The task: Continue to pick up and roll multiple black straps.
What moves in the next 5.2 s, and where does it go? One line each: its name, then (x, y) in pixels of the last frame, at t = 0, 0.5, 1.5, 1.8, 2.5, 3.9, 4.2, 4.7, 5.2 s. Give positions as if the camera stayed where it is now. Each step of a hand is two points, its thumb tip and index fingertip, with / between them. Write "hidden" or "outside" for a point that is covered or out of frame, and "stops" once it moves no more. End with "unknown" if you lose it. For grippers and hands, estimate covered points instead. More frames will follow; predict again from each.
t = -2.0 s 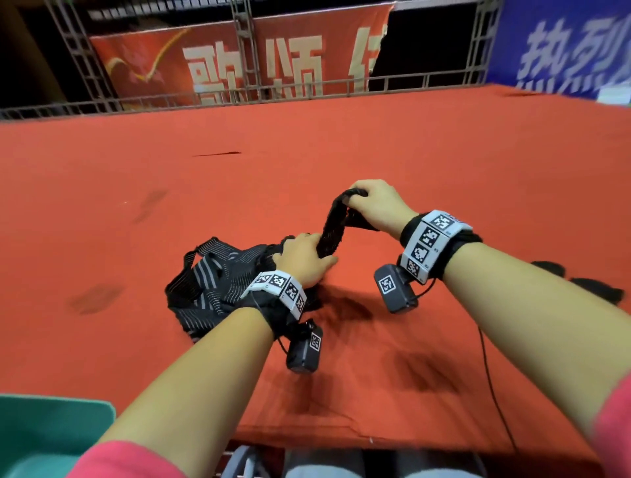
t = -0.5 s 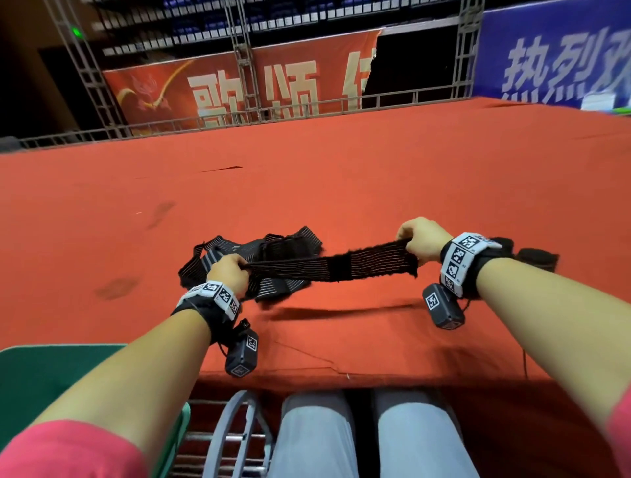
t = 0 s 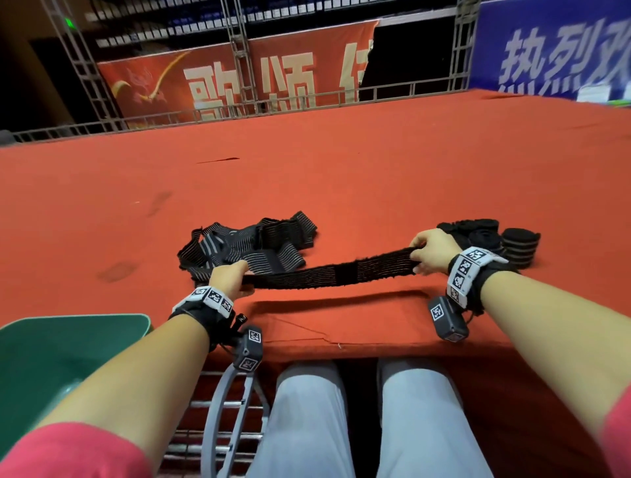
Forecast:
black striped elastic strap: (335, 274) (339, 303) stops
black striped elastic strap: hidden hidden (285, 226) (285, 226) (293, 228) (304, 215) (309, 209) (304, 219) (300, 227)
left hand: (248, 269)/(250, 272) (256, 313)/(262, 305) (277, 272)/(283, 271) (276, 244)/(282, 238) (280, 239)/(282, 236) (283, 243)/(276, 232) (282, 236)/(278, 232) (289, 228)/(287, 227) (286, 229)/(284, 230)
right hand: (414, 259)/(409, 256) (423, 295)/(412, 285) (370, 260)/(362, 256) (338, 240)/(331, 230) (304, 227)/(289, 225) (336, 194)/(336, 192) (343, 186)/(339, 185) (314, 236)/(317, 218) (309, 228)/(313, 229)

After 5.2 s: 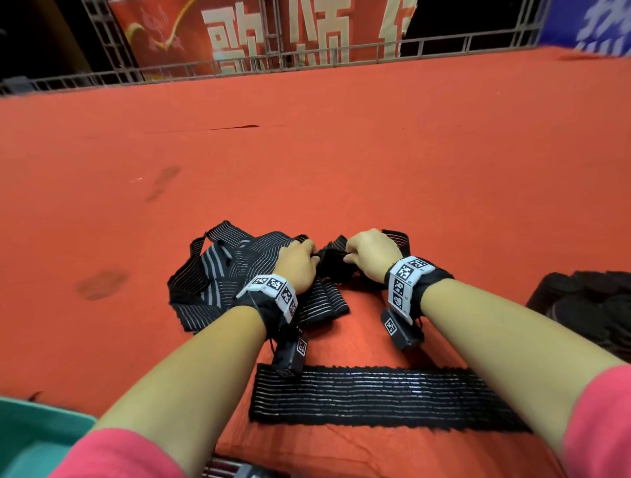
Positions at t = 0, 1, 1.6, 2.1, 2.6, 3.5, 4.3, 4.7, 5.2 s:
black striped elastic strap: (336, 263) (410, 261) (412, 288) (410, 308) (412, 310) (391, 262) (408, 375) (418, 402) (422, 441)
left hand: (315, 255)/(311, 255) (382, 247)/(373, 212) (355, 218)/(365, 225) (366, 222)/(378, 220) (384, 240)/(374, 234) (355, 298)/(353, 296) (261, 342)/(266, 338) (257, 350)/(256, 350) (256, 366)/(259, 361)
right hand: (347, 257)/(352, 258) (394, 221)/(398, 230) (427, 270)/(397, 227) (388, 248)/(381, 230) (392, 222)/(388, 227) (467, 164)/(462, 156) (521, 308)/(528, 319) (527, 373)/(533, 364) (525, 383)/(551, 385)

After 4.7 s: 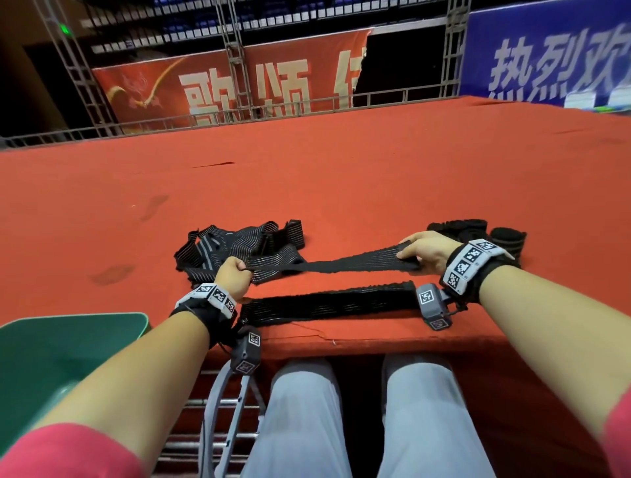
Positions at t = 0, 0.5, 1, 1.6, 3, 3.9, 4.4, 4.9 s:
black striped elastic strap: (333, 264) (339, 289) (337, 300) (339, 301) (337, 302) (333, 303) (332, 295) (324, 276)
left hand: (244, 274)/(243, 269) (243, 285)/(246, 274) (259, 299)/(258, 291) (259, 309)/(262, 304) (250, 307)/(261, 304) (253, 307)/(246, 293) (255, 303)/(260, 303) (262, 298)/(266, 292)
right hand: (400, 259)/(400, 250) (406, 272)/(414, 265) (406, 289)/(412, 283) (403, 290)/(411, 286) (406, 293)/(415, 289) (403, 294)/(417, 289) (397, 266)/(401, 259) (384, 235)/(372, 231)

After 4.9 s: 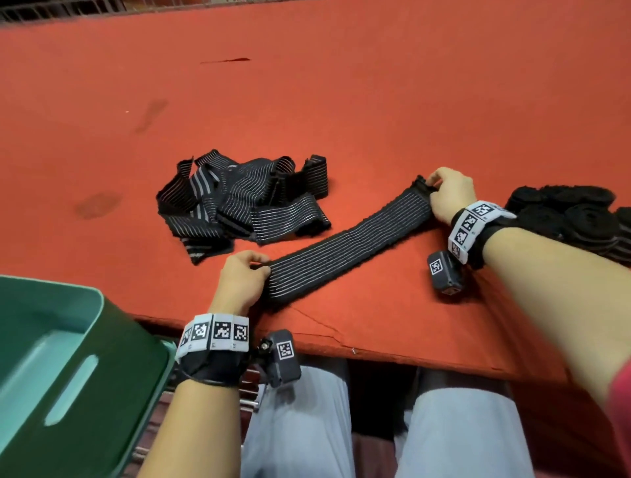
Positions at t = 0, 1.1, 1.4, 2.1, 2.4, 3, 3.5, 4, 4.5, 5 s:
black striped elastic strap: (349, 246) (347, 263) (362, 259) (390, 280) stops
left hand: (266, 268)/(270, 262) (288, 294)/(295, 279) (305, 296)/(312, 297) (371, 338)/(373, 335) (362, 331)/(364, 329) (371, 351)/(378, 329) (369, 348)/(375, 332) (366, 350)/(373, 341) (366, 341)/(371, 343) (368, 336)/(376, 338)
right hand: (443, 196)/(426, 187) (370, 286)/(359, 267) (328, 335)/(321, 313) (401, 336)/(401, 340) (400, 331)/(401, 335) (400, 328)/(400, 330) (393, 355)/(388, 338) (391, 352)/(389, 342) (393, 350)/(391, 347) (395, 337)/(391, 338)

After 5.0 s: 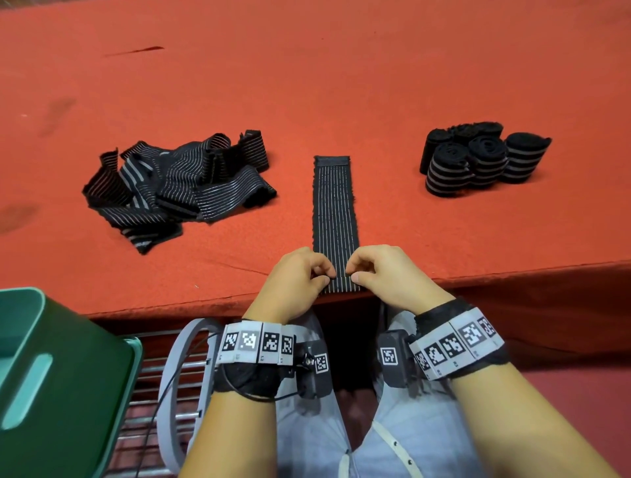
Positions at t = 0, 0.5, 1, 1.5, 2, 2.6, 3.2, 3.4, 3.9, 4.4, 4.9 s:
black striped elastic strap: (335, 225) (334, 223) (334, 215) (334, 212) (334, 207) (333, 204) (334, 203) (338, 212) stops
left hand: (329, 280)/(335, 278) (331, 285)/(337, 272) (329, 264)/(330, 262) (330, 273)/(333, 258) (326, 251)/(325, 245) (328, 240)/(329, 240) (329, 244)/(333, 235) (340, 256)/(340, 246) (341, 256)/(341, 257) (347, 268)/(345, 246) (341, 256)/(342, 242)
right hand: (352, 275)/(348, 275) (349, 282)/(346, 273) (350, 260)/(349, 263) (345, 260)/(348, 258) (347, 255)/(348, 245) (346, 242)/(347, 243) (346, 251)/(339, 237) (363, 262)/(359, 245) (361, 259)/(356, 255) (358, 246)/(361, 245) (364, 263)/(359, 241)

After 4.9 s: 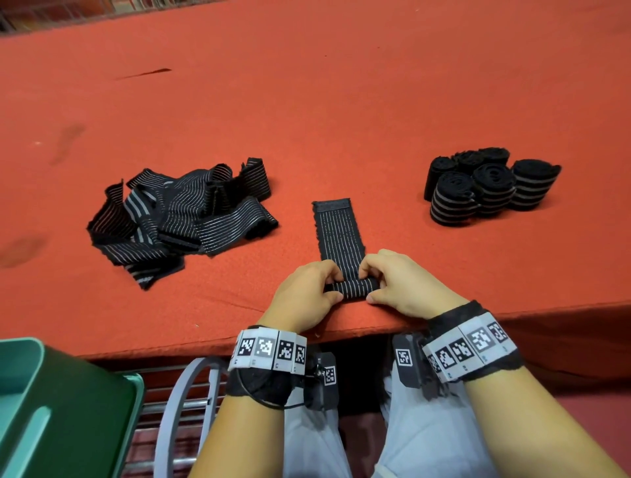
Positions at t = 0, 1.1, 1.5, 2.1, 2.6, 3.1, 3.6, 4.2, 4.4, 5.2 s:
black striped elastic strap: (341, 252) (342, 256) (341, 261) (341, 259) (340, 255) (342, 261) (345, 264) (343, 261) (344, 262) (346, 276)
left hand: (342, 295)/(343, 281) (345, 298)/(345, 282) (339, 304)/(339, 288) (336, 287)/(337, 280) (340, 292)/(338, 273) (336, 295)/(336, 279) (341, 297)/(342, 273) (338, 279)/(339, 265) (339, 296)/(339, 270) (336, 288)/(341, 283)
right hand: (366, 301)/(361, 279) (362, 299)/(359, 288) (362, 295)/(358, 285) (360, 282)/(359, 274) (357, 286)/(351, 271) (361, 296)/(355, 277) (359, 286)/(355, 278) (360, 290)/(354, 269) (359, 288)/(354, 268) (363, 303)/(357, 284)

